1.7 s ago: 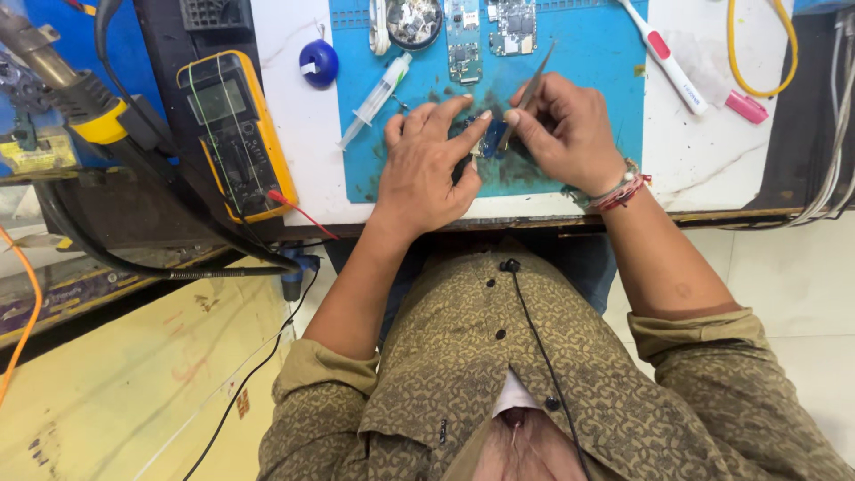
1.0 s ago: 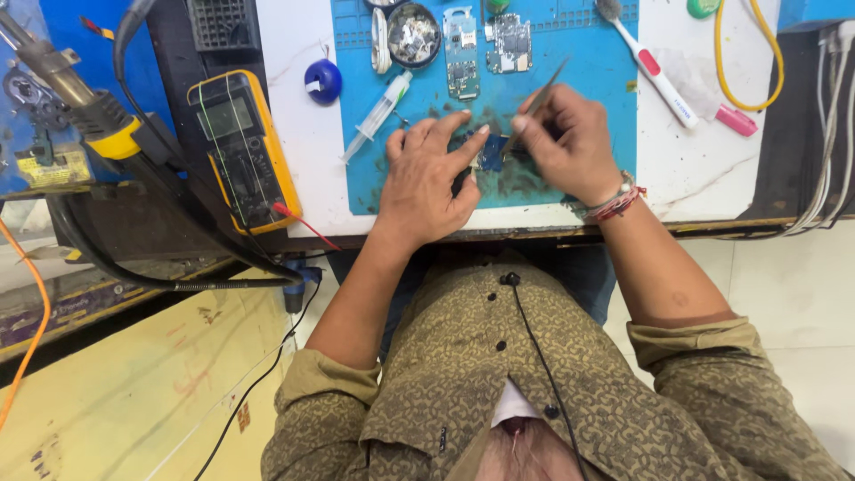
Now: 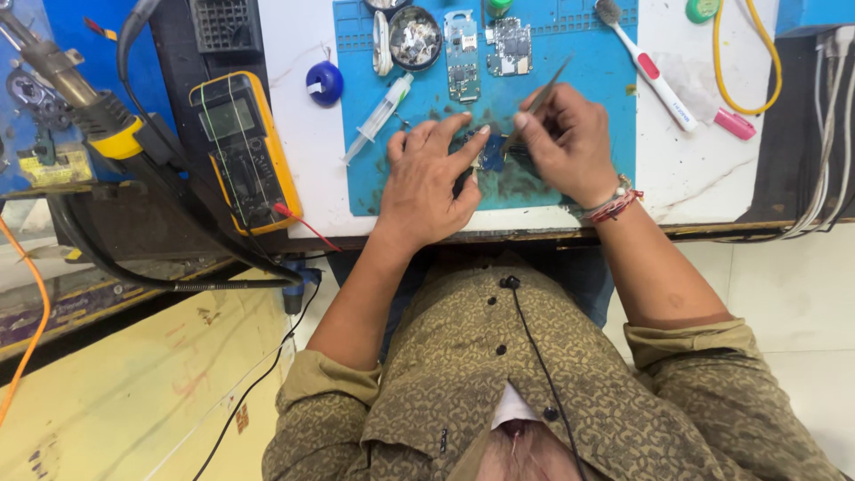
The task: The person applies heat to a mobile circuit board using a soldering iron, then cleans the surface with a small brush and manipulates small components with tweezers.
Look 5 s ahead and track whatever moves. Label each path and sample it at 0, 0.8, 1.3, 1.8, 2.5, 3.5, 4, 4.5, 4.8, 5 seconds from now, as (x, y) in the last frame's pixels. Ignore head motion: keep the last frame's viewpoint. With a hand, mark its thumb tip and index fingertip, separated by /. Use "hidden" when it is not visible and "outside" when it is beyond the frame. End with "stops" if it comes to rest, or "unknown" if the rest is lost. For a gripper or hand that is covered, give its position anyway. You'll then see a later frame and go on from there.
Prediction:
metal tweezers: (538, 103) (539, 98) (543, 87) (519, 109) (527, 101) (537, 102) (541, 100) (542, 100) (538, 104) (537, 105)
right hand: (520, 112)/(530, 109) (523, 105)/(531, 102) (514, 112)/(524, 107) (504, 118)/(516, 114) (503, 122)/(515, 119) (515, 117)/(526, 114) (515, 126)/(528, 125) (516, 123)/(532, 127) (511, 131)/(526, 136) (513, 128)/(531, 134)

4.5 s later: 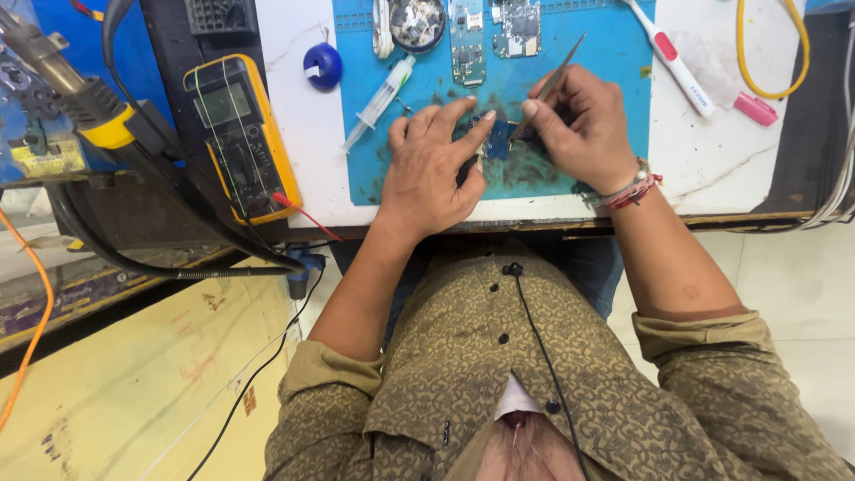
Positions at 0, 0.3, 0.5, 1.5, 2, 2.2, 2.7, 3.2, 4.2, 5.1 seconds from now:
metal tweezers: (549, 87) (545, 91) (543, 93) (550, 76) (542, 78) (536, 85) (525, 97) (585, 86) (593, 108) (586, 97)
left hand: (476, 174)/(489, 119) (477, 176)/(490, 121) (476, 176)/(489, 121) (476, 173)/(490, 118) (476, 173)/(489, 118) (476, 173)/(490, 118) (476, 173)/(489, 118) (477, 171)/(485, 117) (499, 180)/(489, 151) (501, 180)/(493, 157)
right hand: (522, 111)/(538, 115) (517, 120)/(532, 124) (519, 117)/(537, 123) (522, 96)/(533, 93) (518, 93)/(529, 90) (514, 98)/(526, 97) (510, 107)/(522, 105) (565, 83)/(574, 77) (569, 106)/(570, 107) (551, 105)/(558, 105)

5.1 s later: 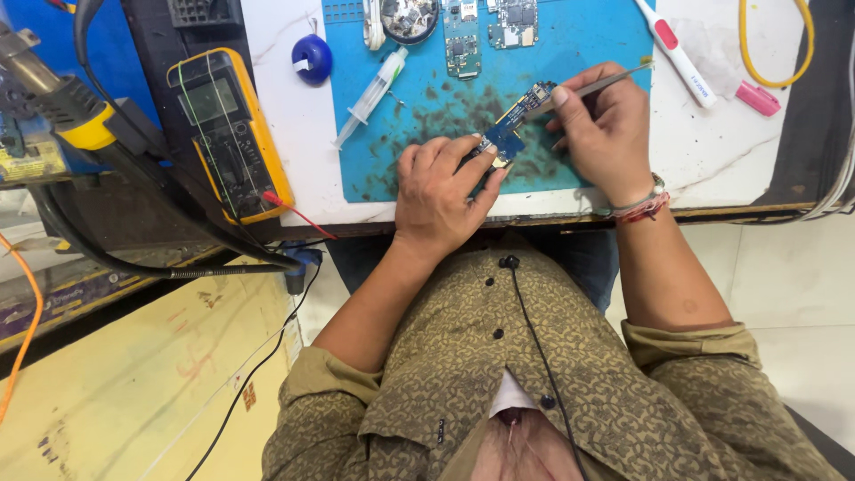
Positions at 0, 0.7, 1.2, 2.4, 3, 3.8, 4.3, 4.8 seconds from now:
metal tweezers: (588, 90) (577, 101) (585, 94) (573, 101) (562, 107) (560, 107) (555, 106) (547, 108)
right hand: (552, 98)/(559, 98) (550, 102)/(558, 102) (552, 101)/(560, 101) (545, 111)/(551, 112) (536, 116)/(541, 117) (532, 117)/(537, 120) (528, 114)/(533, 115) (522, 117)/(528, 118)

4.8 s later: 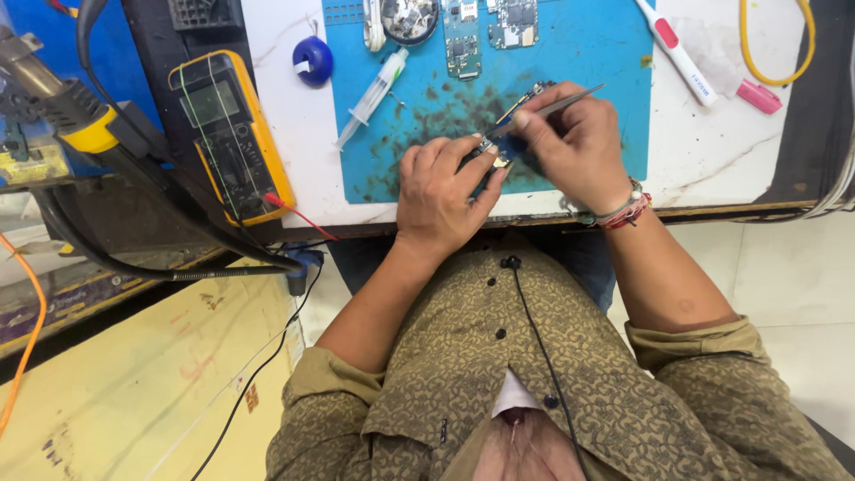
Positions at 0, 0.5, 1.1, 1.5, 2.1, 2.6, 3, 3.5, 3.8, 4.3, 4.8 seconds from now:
metal tweezers: (548, 108) (557, 108) (562, 95) (560, 85) (543, 105) (604, 166) (550, 165) (559, 166) (598, 173) (609, 97) (594, 86)
left hand: (501, 177)/(491, 156) (501, 176)/(493, 155) (495, 173)/(483, 139) (493, 173)/(482, 142) (492, 173)/(480, 138) (490, 168)/(483, 132) (479, 169)/(483, 123) (479, 174)/(484, 123) (481, 175)/(484, 125) (500, 175)/(493, 146) (499, 172)/(498, 144)
right hand: (523, 117)/(528, 118) (532, 113)/(537, 114) (530, 114)/(533, 117) (523, 102)/(527, 110) (524, 133)/(528, 134) (593, 163)/(594, 149) (536, 166)/(527, 147) (545, 163)/(541, 152) (592, 169)/(590, 150) (581, 94)/(582, 90) (562, 85)/(563, 88)

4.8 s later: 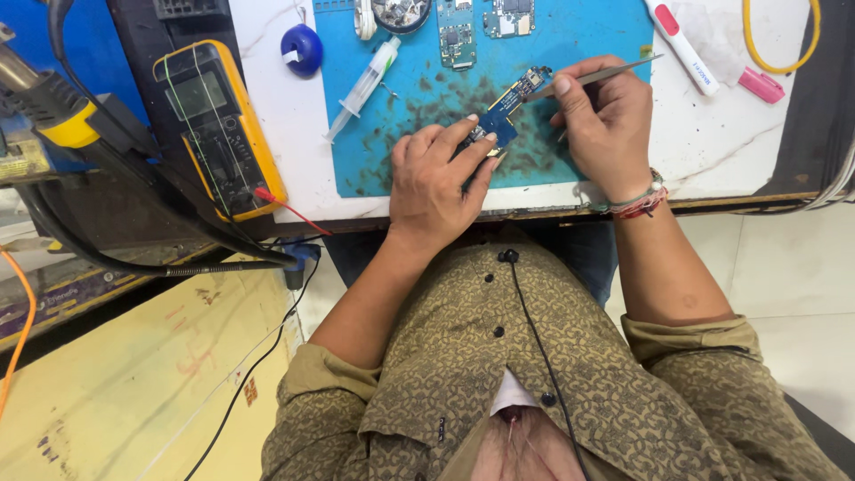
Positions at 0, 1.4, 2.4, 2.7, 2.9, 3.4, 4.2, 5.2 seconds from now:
metal tweezers: (592, 77) (569, 84) (572, 76) (575, 70) (575, 70) (578, 75) (588, 83) (598, 83)
right hand: (558, 76)/(559, 79) (538, 89)/(540, 93) (537, 78)/(537, 79) (541, 69)/(542, 73) (543, 66)/(544, 70) (543, 77)/(545, 80) (553, 81)/(556, 84) (566, 86)/(565, 82)

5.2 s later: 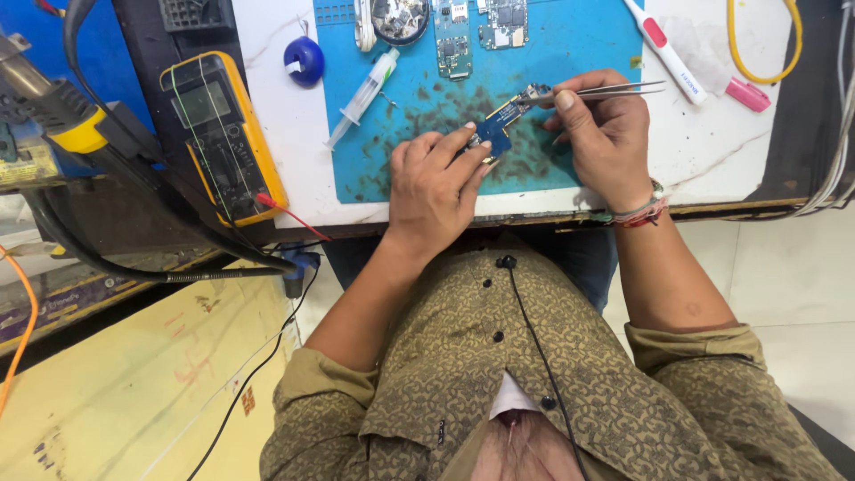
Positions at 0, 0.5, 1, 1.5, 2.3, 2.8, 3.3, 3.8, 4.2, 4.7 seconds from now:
metal tweezers: (593, 92) (564, 86) (563, 92) (595, 27) stops
white and pink toothbrush: (660, 40) (660, 40) (660, 40) (660, 40) (660, 40) (660, 40) (660, 40) (647, 41) (676, 29) (712, 13)
left hand: (486, 170)/(487, 144) (467, 158)/(483, 133) (469, 158)/(483, 133) (467, 157)/(480, 128) (469, 160)/(477, 114) (472, 157)/(478, 113) (476, 159)/(482, 116) (481, 156)/(480, 93) (478, 160)/(465, 112) (474, 162)/(463, 113)
right hand: (563, 95)/(562, 91) (534, 96)/(536, 102) (533, 109)/(537, 114) (546, 201)/(533, 184) (726, 236)/(714, 193) (633, 224)/(633, 192) (622, 190)/(635, 158) (649, 69)/(663, 38) (669, 58)/(685, 46) (712, 23)/(715, 14)

